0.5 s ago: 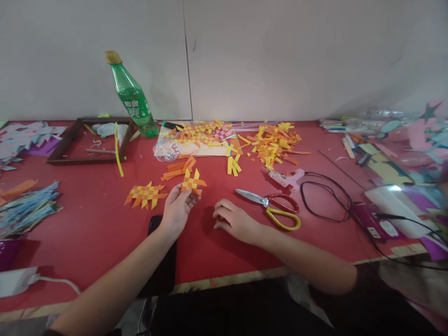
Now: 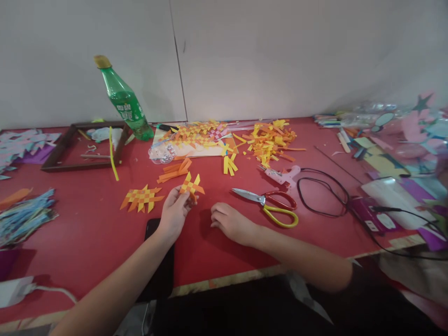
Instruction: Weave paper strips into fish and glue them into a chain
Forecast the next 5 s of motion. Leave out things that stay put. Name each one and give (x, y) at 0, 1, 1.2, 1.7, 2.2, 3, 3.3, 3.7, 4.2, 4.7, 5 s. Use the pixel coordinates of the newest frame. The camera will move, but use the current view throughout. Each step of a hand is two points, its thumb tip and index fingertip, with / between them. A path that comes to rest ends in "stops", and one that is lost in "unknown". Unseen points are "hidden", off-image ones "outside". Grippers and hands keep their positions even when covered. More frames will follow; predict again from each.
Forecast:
small orange-yellow woven paper fish: (191, 188) (210, 202) stops
clear plastic box of googly eyes: (162, 152) (162, 152) (164, 153) (165, 158) (206, 180) (202, 182) (205, 184) (207, 188) (209, 194) stops
left hand: (191, 191)/(188, 192) (170, 159)/(146, 140) (174, 159)/(147, 139) (178, 169)/(148, 145) (210, 195)/(197, 167) (196, 182)/(194, 171) (200, 184)/(199, 173) (203, 187)/(203, 177) (206, 190)/(208, 181) stops
right hand: (210, 222)/(214, 227) (251, 180)/(244, 179) (247, 192)/(240, 189) (258, 195)/(251, 192) (224, 183)/(219, 181) (215, 174)/(215, 174) (223, 177)/(214, 179) (224, 177)/(220, 182) (224, 187)/(226, 194) stops

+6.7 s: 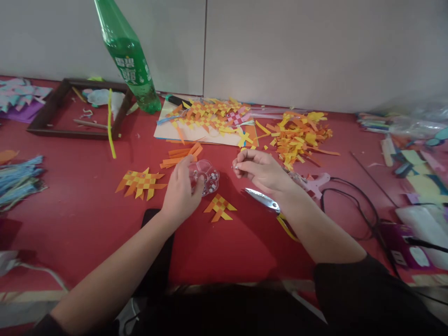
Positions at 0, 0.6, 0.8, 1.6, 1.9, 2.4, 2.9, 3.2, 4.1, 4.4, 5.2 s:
left hand: (203, 178)/(196, 157) (220, 189)/(222, 183) (216, 183)/(216, 177) (206, 173)/(202, 168) (204, 172)/(200, 167) (204, 173)/(202, 166) (204, 172)/(202, 169) (204, 171)/(199, 175) (204, 172)/(198, 176) (203, 173)/(199, 173) (204, 174)/(203, 170)
right hand: (237, 167)/(241, 163) (220, 183)/(226, 179) (221, 180)/(228, 177) (237, 173)/(239, 172) (244, 176)/(239, 178) (238, 179)/(231, 177) (231, 180)/(229, 182) (233, 180)/(229, 184) (229, 176)/(229, 180) (231, 173)/(229, 173) (233, 176)/(232, 177)

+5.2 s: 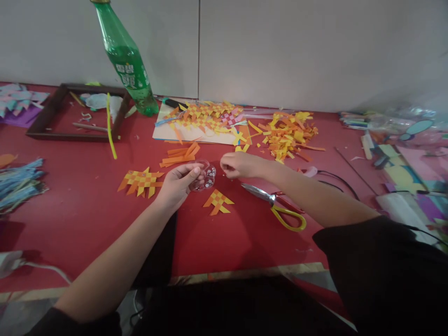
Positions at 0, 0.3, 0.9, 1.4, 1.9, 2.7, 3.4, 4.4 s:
clear plastic box of googly eyes: (204, 175) (204, 175) (204, 175) (204, 175) (204, 175) (204, 175) (206, 170) (155, 138)
left hand: (203, 169)/(202, 167) (203, 169)/(202, 167) (206, 173)/(206, 172) (204, 172)/(214, 170) (198, 172)/(208, 162) (212, 178)/(200, 156) (211, 182)/(199, 152) (179, 145)/(170, 141)
right hand: (229, 173)/(229, 173) (230, 168)/(225, 171) (230, 175)/(229, 179) (229, 171)/(227, 172) (216, 169)/(214, 173) (214, 168)/(210, 172) (237, 177)/(223, 174) (310, 177)/(297, 167)

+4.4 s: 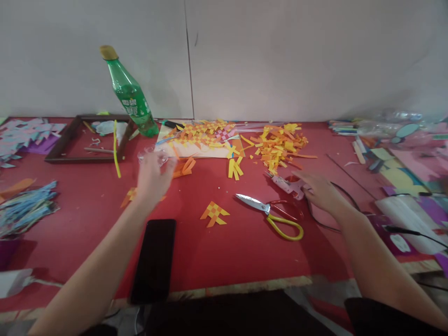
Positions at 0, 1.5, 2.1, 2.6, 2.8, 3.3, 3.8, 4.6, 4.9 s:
small orange-yellow woven paper fish: (214, 213) (209, 195) (210, 195) (209, 195) (209, 196) (209, 196) (210, 196) (204, 191) (204, 191)
pink hot glue gun: (288, 186) (240, 204) (241, 204) (241, 205) (241, 205) (242, 206) (242, 207) (264, 179) (261, 184)
left hand: (176, 162)/(168, 159) (210, 193)/(206, 193) (211, 194)/(207, 193) (211, 195)/(208, 194) (211, 195)/(208, 194) (211, 195)/(208, 194) (212, 197)/(208, 196) (205, 189)/(199, 188) (205, 188)/(199, 188)
right hand: (306, 184)/(292, 176) (242, 207)/(240, 202) (243, 207)/(243, 206) (244, 207)/(244, 207) (243, 207)/(245, 207) (243, 207)/(246, 208) (243, 207)/(245, 207) (273, 191)/(266, 181) (265, 183)/(256, 179)

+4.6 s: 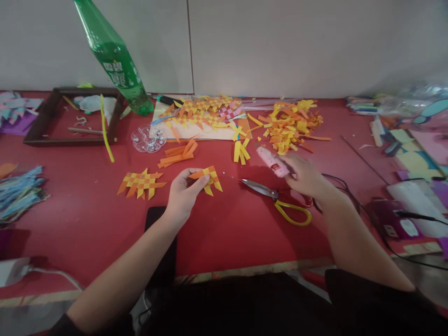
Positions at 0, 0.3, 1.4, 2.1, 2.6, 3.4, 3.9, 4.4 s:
small orange-yellow woven paper fish: (209, 177) (209, 177) (216, 182) stops
left hand: (210, 175)/(202, 174) (209, 174)/(202, 174) (215, 182)/(213, 174) (219, 185)/(219, 177) (218, 183)/(215, 177) (220, 185)/(212, 183) stops
right hand: (282, 177)/(274, 166) (275, 168)/(264, 163) (229, 175)/(229, 178) (226, 179)/(225, 180) (223, 182)/(225, 174) (225, 182)/(225, 180) stops

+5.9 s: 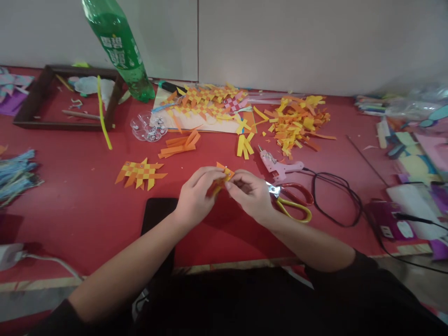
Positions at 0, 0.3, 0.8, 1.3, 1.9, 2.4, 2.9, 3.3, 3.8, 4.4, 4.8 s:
small orange-yellow woven paper fish: (223, 176) (211, 169) (215, 171) (221, 178) (211, 172) stops
pink hot glue gun: (279, 167) (279, 167) (271, 166) (281, 201) (254, 189) (255, 189) (256, 188) (256, 189) (256, 188) (256, 188) (277, 170)
left hand: (219, 184)/(226, 177) (216, 171)/(212, 171) (219, 172)/(212, 172) (218, 181)/(213, 183) (214, 173)/(210, 173) (217, 176)/(214, 174) (217, 177)/(214, 176) (217, 177)/(214, 177) (218, 178)/(215, 178) (218, 178)/(214, 179) (216, 175)/(211, 174)
right hand: (227, 183)/(230, 189) (271, 184)/(266, 180) (290, 174)/(276, 160) (271, 184)/(271, 185) (254, 192)/(250, 182) (255, 190)/(253, 186) (257, 189)/(258, 189) (258, 191)/(260, 191) (260, 191)/(262, 192) (258, 189)/(257, 185) (292, 174)/(281, 165)

